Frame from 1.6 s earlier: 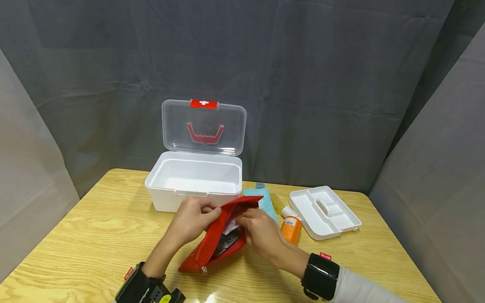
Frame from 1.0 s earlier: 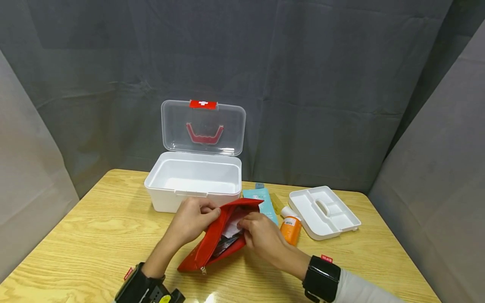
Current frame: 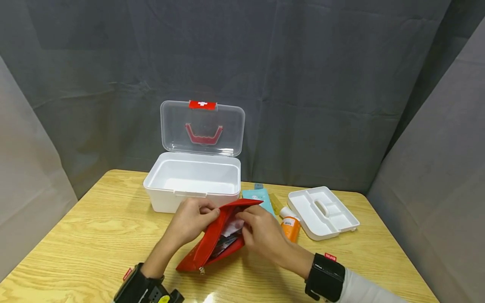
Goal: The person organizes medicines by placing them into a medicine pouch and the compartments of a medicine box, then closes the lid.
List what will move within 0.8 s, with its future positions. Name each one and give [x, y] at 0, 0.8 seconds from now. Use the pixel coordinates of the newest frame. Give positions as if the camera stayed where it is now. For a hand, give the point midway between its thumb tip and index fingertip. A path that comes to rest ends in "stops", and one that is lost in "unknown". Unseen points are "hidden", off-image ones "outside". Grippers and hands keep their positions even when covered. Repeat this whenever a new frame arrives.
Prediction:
right hand: [248, 218] [266, 189]

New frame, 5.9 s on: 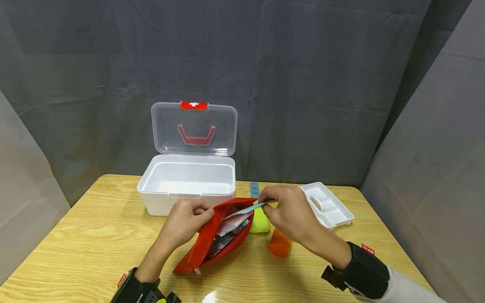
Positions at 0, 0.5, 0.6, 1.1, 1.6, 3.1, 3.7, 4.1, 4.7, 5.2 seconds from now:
white medicine sachet: hidden [225, 225] [225, 225] hidden hidden hidden hidden [244, 221] stops

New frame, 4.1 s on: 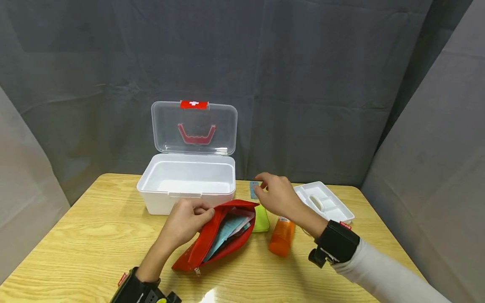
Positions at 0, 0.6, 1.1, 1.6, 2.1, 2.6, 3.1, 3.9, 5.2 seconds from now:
lime green pill case: [261, 218] [261, 218] [261, 218] [259, 219] [259, 219] [259, 216] [259, 213] [258, 201] hidden
right hand: [262, 183] [268, 197] [266, 211] [267, 212] [266, 210] [269, 208] [269, 204] [273, 193] [265, 193]

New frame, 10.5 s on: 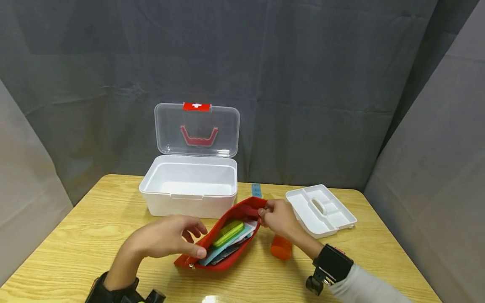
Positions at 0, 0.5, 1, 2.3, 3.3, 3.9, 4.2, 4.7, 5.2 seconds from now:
red zippered pouch: [225, 237] [229, 229] [228, 219] [227, 222] [228, 224] [231, 224] [232, 224] [235, 223] [236, 221]
lime green pill case: [228, 233] [232, 228] [232, 224] [231, 227] [229, 220] [231, 220] [232, 220] [231, 217] [229, 215]
left hand: [216, 241] [210, 243] [201, 209] [203, 203] [198, 203] [199, 214] [199, 213] [203, 207] [213, 202]
right hand: [267, 213] [272, 211] [277, 214] [270, 215] [274, 215] [276, 215] [278, 214] [281, 212] [283, 207]

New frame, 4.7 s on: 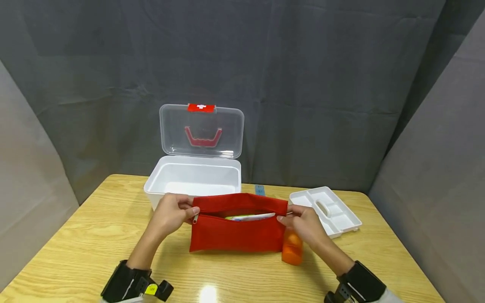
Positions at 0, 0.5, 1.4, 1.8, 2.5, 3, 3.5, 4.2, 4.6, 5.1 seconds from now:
left hand: [206, 208] [217, 203] [228, 202] [232, 204] [232, 208] [230, 206] [225, 203] [216, 202] [207, 202] [199, 203]
right hand: [285, 214] [287, 209] [235, 232] [228, 217] [227, 213] [229, 214] [244, 217] [258, 219] [278, 221] [292, 223]

